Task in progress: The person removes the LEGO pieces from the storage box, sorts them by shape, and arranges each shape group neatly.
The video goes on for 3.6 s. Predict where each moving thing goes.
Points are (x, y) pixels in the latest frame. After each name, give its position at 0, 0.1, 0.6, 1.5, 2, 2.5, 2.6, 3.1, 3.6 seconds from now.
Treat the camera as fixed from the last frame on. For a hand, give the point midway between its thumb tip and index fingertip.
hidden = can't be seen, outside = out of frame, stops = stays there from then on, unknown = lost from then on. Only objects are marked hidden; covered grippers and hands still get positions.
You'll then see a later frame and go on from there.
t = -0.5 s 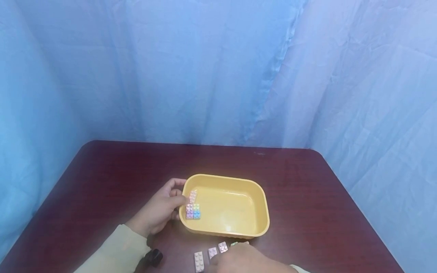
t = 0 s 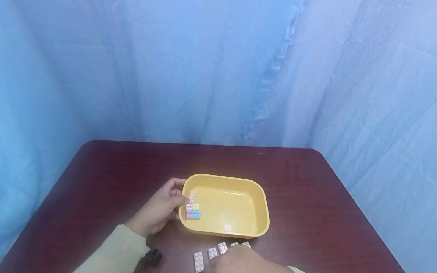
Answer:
right hand: outside outside outside outside outside outside outside (223, 238) unknown

